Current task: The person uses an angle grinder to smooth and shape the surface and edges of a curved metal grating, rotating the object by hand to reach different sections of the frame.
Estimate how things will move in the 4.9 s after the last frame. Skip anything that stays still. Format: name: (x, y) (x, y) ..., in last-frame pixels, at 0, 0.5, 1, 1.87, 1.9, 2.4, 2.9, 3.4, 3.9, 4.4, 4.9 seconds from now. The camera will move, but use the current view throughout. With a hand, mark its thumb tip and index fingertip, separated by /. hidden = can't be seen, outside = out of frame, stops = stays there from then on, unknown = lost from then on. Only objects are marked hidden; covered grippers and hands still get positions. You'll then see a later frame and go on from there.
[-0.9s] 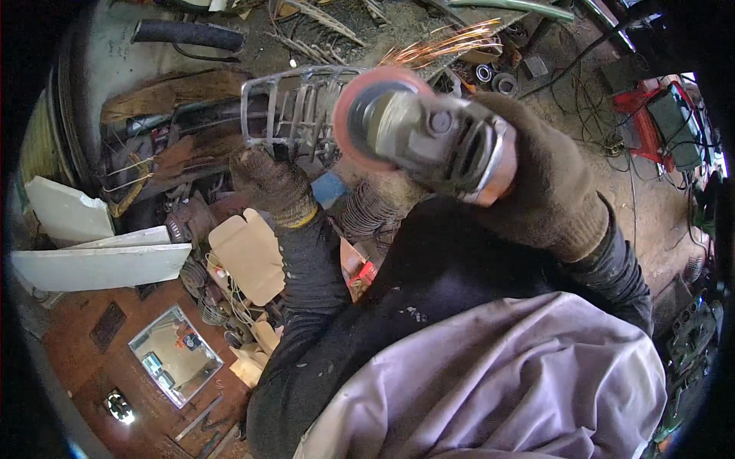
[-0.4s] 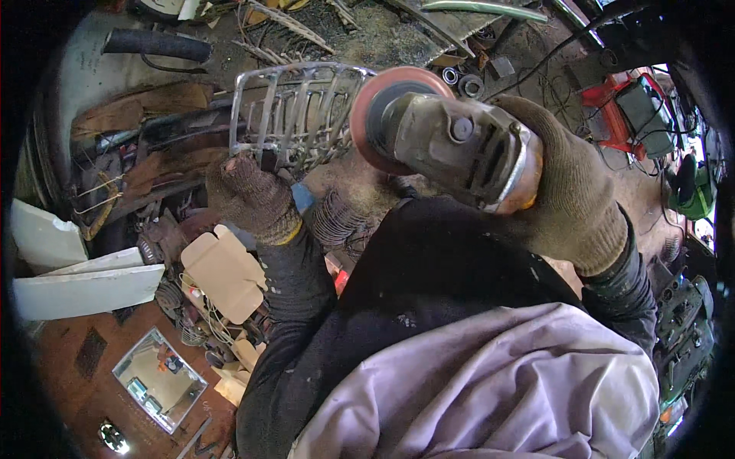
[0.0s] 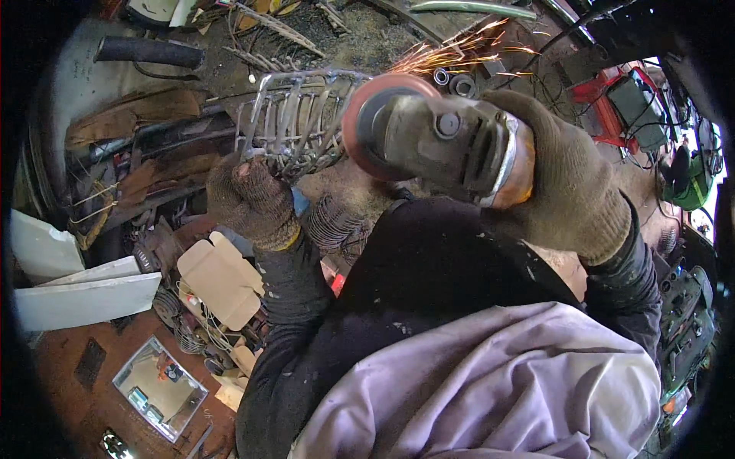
angle grinder with red disc: (439, 138) (440, 139) (414, 143) (423, 130) (422, 138) (411, 147) (416, 141) (405, 134) (387, 130) (379, 134) (391, 128)
curved metal grating: (303, 119) (301, 121) (278, 122) (277, 122) (278, 121) (271, 122) (274, 120) (266, 117) (250, 118) stops
left hand: (237, 156)/(235, 155) (243, 157)/(238, 159) (207, 168)/(220, 165) (212, 164)/(219, 161) (211, 163)/(218, 159) (227, 155)/(198, 160) (219, 161)/(207, 161) (213, 156)/(211, 158) (226, 156)/(198, 160) (220, 155)/(193, 160) (217, 151)/(195, 153)
right hand: (493, 210)/(490, 97) (490, 207)/(491, 100) (460, 206)/(461, 106) (479, 192)/(473, 96) (478, 192)/(472, 97) (454, 199)/(456, 115) (470, 199)/(470, 98) (456, 189)/(454, 98) (430, 188)/(434, 98) (426, 195)/(428, 104) (439, 183)/(438, 91)

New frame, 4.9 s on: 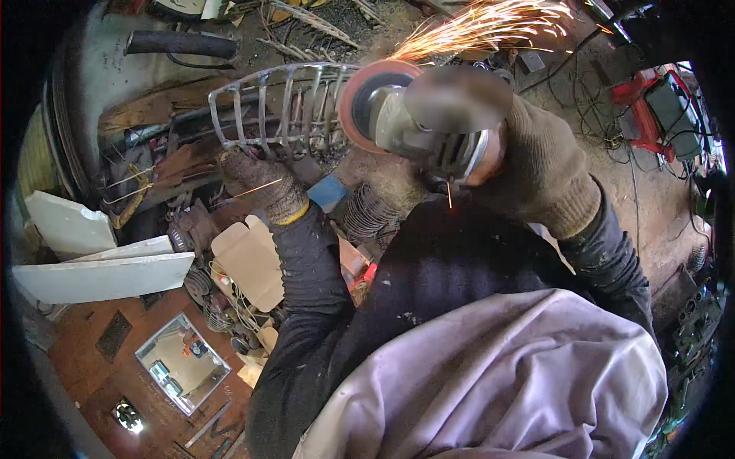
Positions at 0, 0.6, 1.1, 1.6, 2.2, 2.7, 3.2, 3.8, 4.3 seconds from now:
angle grinder with red disc: (423, 120) (435, 129) (430, 129) (448, 128) (421, 125) (404, 115) (400, 116) (395, 113) (393, 119)
curved metal grating: (283, 109) (301, 107) (295, 102) (311, 95) (284, 101) (266, 104) (264, 106) (263, 107) (259, 112)
left hand: (253, 138)/(232, 139) (255, 145)/(238, 147) (246, 139)/(237, 141) (242, 132)/(234, 131) (242, 130)/(215, 137) (231, 134)/(218, 134) (213, 142)/(218, 133) (232, 136)/(222, 134) (249, 136)/(216, 137)
right hand: (471, 177)/(469, 85) (490, 185)/(477, 91) (486, 182)/(478, 85) (510, 175)/(489, 75) (462, 178)/(464, 95) (443, 168)/(449, 87) (436, 178)/(444, 88) (429, 182)/(439, 84) (430, 176)/(435, 92)

